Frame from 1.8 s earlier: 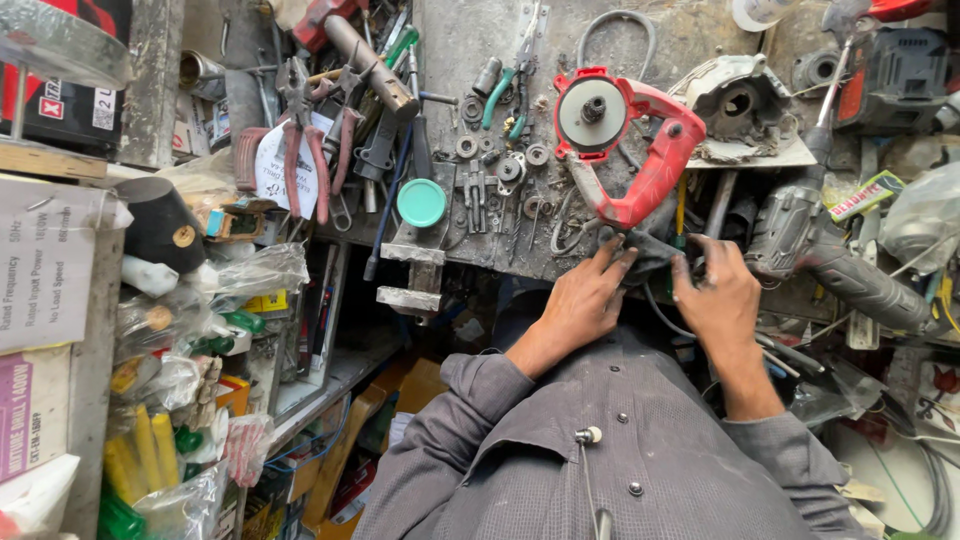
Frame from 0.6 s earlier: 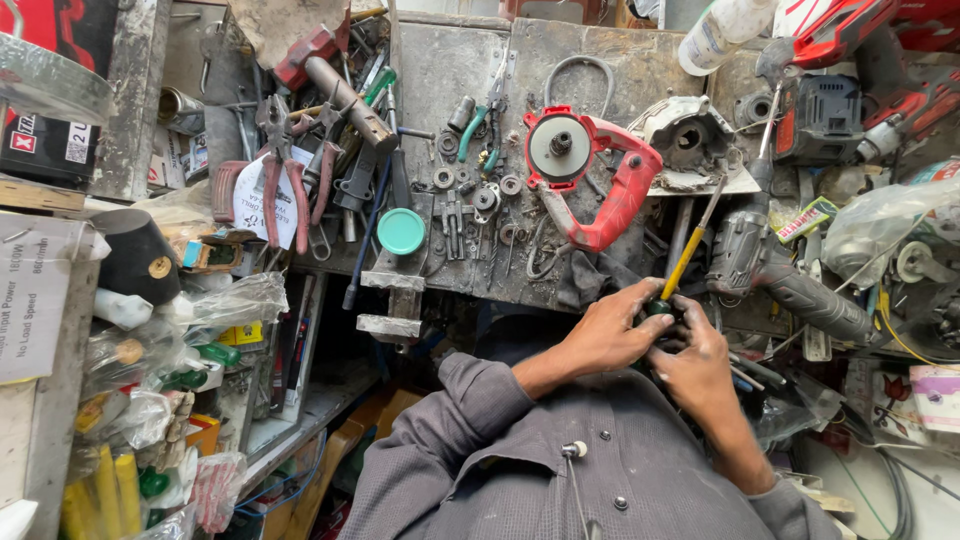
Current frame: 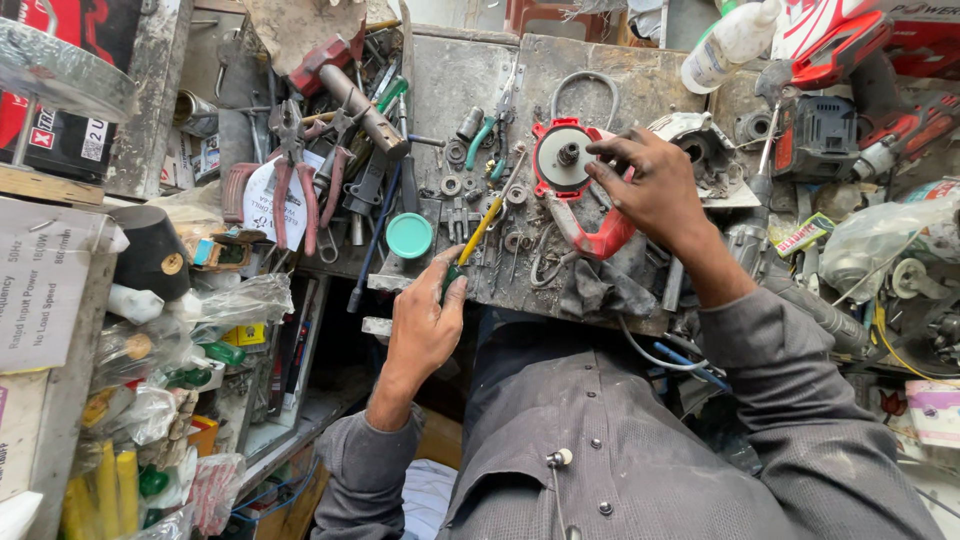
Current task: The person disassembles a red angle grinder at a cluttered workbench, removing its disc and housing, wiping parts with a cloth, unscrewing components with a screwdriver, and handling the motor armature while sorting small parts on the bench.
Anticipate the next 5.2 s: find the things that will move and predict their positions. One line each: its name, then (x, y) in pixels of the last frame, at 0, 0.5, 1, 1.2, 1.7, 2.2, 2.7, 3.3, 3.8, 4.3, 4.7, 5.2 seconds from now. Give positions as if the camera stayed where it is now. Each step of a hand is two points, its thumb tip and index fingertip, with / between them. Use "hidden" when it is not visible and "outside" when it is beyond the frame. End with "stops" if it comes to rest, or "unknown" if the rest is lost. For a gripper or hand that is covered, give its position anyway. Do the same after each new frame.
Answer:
yellow and green screwdriver: (478, 233) (499, 246) (501, 255) (498, 256) (485, 263) (483, 262) (484, 260) (487, 262) (488, 262) (498, 252) (501, 232) (502, 228)
left hand: (463, 276)/(460, 243) (483, 290)/(481, 261) (489, 299)/(486, 270) (487, 297)/(486, 270) (477, 309)/(472, 281) (475, 302)/(469, 274) (477, 302)/(471, 272) (478, 302)/(472, 272) (480, 304)/(474, 274) (479, 298)/(479, 260) (468, 282)/(477, 240) (467, 284)/(476, 232)
right hand: (587, 168)/(590, 148) (580, 163)/(585, 150) (676, 210)/(680, 202) (690, 257)/(683, 270) (529, 298)/(526, 293) (543, 301)/(525, 280) (537, 294)/(525, 277) (533, 291)/(526, 272) (542, 290)/(542, 262) (632, 292)/(636, 281) (662, 209)/(671, 169) (580, 197)/(555, 129)

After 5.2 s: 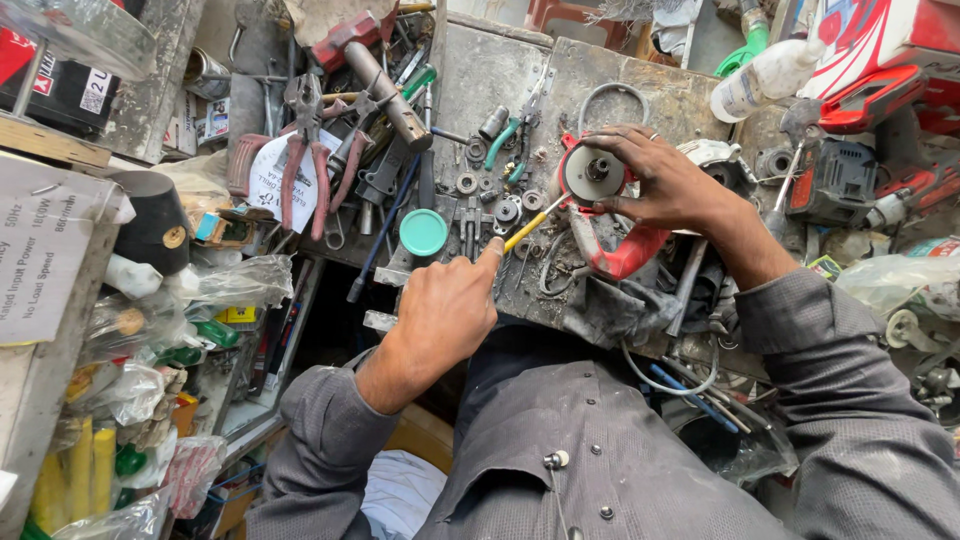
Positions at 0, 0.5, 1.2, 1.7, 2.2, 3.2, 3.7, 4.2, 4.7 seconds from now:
yellow and green screwdriver: (519, 235) (519, 238) (524, 250) (524, 240) (526, 241) (528, 253) (531, 238) (527, 248) (543, 256)
motor armature with white fan: (595, 171) (595, 171) (594, 173) (595, 173) (596, 173) (594, 174) (596, 170) (594, 173) (613, 182)
left hand: (477, 288)/(492, 237) (486, 281)/(499, 240) (485, 311)/(502, 255) (484, 298)/(503, 245) (489, 304)/(505, 249) (499, 311)/(511, 259) (503, 279)/(515, 239) (508, 281)/(508, 270) (522, 285)/(523, 274)
right hand: (600, 213)/(584, 141) (602, 209)/(585, 150) (594, 214)/(585, 151) (595, 213)/(583, 156) (599, 214)/(589, 161) (596, 213)/(588, 155) (598, 209)/(589, 152) (595, 218)/(582, 149) (621, 218)/(595, 151)

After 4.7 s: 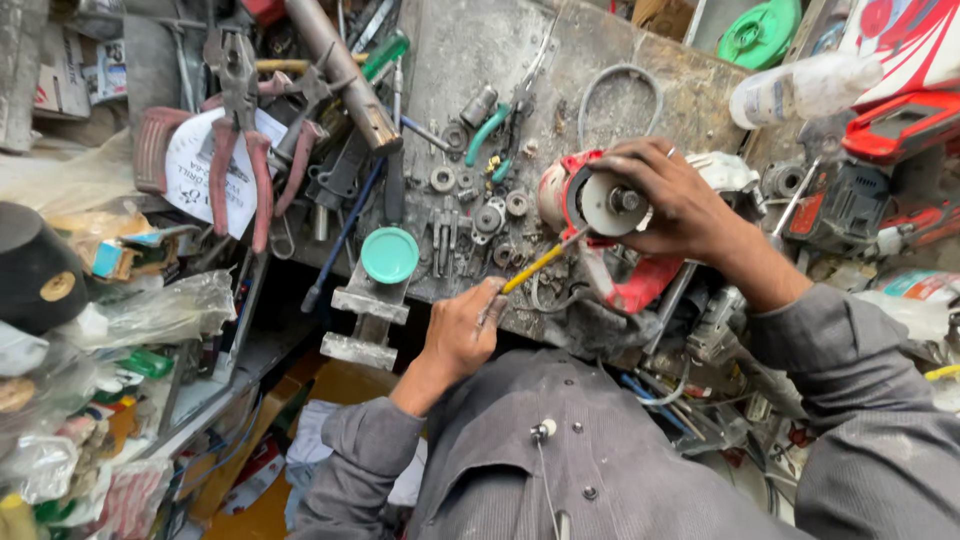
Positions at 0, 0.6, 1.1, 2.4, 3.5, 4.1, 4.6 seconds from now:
yellow and green screwdriver: (525, 274) (495, 277) (482, 238) (468, 162) (463, 179) stops
dark grey cloth: (603, 326) (603, 326) (603, 326) (603, 326) (608, 332) (586, 313) (605, 320)
motor armature with white fan: (612, 202) (770, 209) (775, 304) (661, 350) (562, 359) (537, 345) (588, 367)
left hand: (499, 297)/(500, 283) (483, 311)/(485, 297) (479, 294)/(472, 258) (483, 244)/(482, 204) (567, 377)/(565, 331) (536, 363)/(536, 328) (571, 381)/(579, 353)
right hand: (614, 235)/(597, 162) (813, 223)/(850, 144) (829, 320)/(841, 264) (620, 357)/(685, 316) (631, 365)/(633, 345) (605, 325)/(615, 311) (619, 343)/(629, 328)

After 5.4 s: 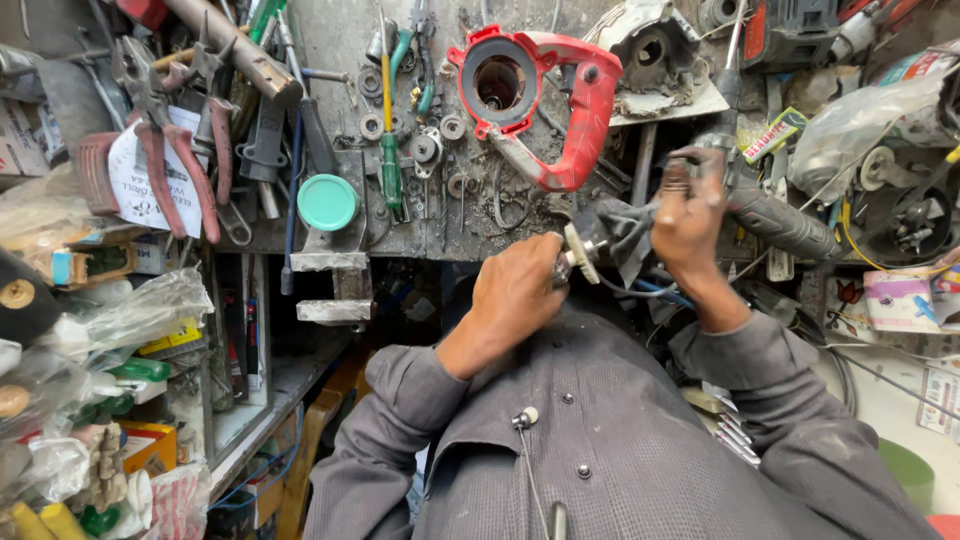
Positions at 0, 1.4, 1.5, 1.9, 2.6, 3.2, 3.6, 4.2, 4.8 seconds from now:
dark grey cloth: (627, 233) (599, 242) (597, 242) (608, 240) (616, 238) (600, 211) (603, 212) (593, 210) (591, 214)
motor armature with white fan: (569, 260) (555, 235) (552, 238) (571, 230) (553, 234) (516, 233) (462, 263) (451, 284) (469, 301)
left hand: (558, 281)/(554, 259) (592, 252)/(582, 228) (588, 253)/(577, 226) (604, 252)/(593, 223) (593, 254)/(581, 227) (556, 247)/(544, 226) (504, 271)/(490, 256) (486, 291)/(470, 272) (501, 310)/(485, 287)
right hand: (668, 173)/(675, 163) (609, 248)/(606, 235) (606, 255)/(606, 241) (627, 257)/(620, 235) (639, 263)/(636, 243) (633, 225)/(632, 203) (622, 233)/(623, 208) (602, 210)/(594, 184) (596, 208)/(599, 180)

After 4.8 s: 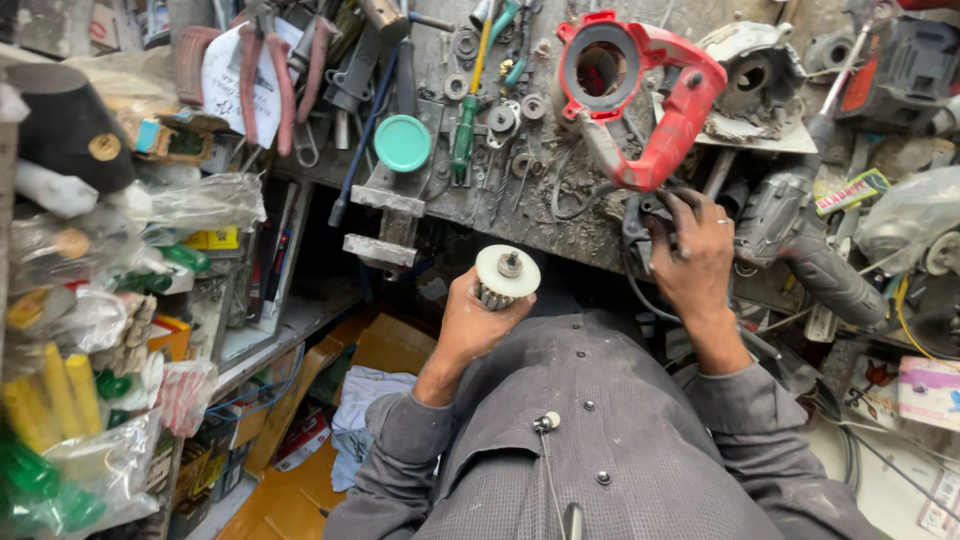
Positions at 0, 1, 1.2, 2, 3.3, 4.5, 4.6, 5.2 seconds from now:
dark grey cloth: (645, 225) (673, 223) stops
motor armature with white fan: (504, 279) (458, 309) (473, 309) (607, 263) (604, 263) (635, 255) (636, 255) (623, 260)
left hand: (533, 296)/(523, 269) (475, 327)/(474, 298) (484, 330)/(490, 299) (595, 284)/(606, 256) (620, 257)/(621, 249) (641, 277)/(636, 239) (641, 277)/(634, 240) (628, 280)/(628, 243)
right hand: (651, 221)/(663, 194) (607, 272)/(619, 256) (672, 283)/(683, 273) (646, 279)/(653, 270) (659, 250)/(659, 236) (669, 244)/(664, 222) (668, 242)/(664, 222) (656, 245)/(652, 230)

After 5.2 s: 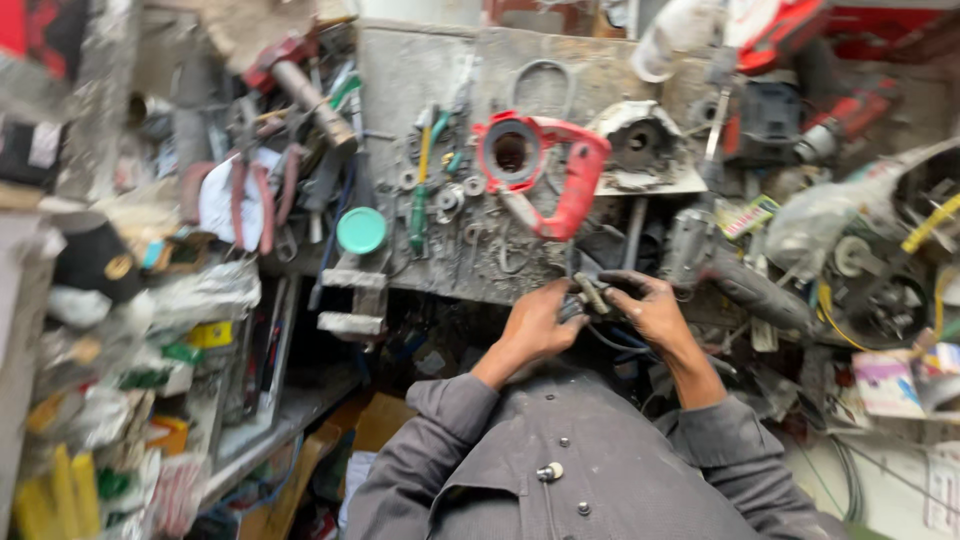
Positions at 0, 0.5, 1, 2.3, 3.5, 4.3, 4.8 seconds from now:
motor armature with white fan: (578, 303) (557, 302) (529, 303) (512, 315) stops
clear plastic bag: (818, 222) (818, 222) (818, 222) hidden (944, 102) (954, 110) (954, 110)
grey cordless drill: (701, 255) (701, 255) (701, 255) (701, 255) (701, 255) (802, 267) (809, 280)
left hand: (585, 320)/(580, 288) (568, 316)/(556, 287) (546, 314)/(531, 291) (527, 323)/(515, 303) stops
right hand: (606, 287)/(601, 273) (603, 280)/(607, 262) (790, 215)/(861, 215) unknown

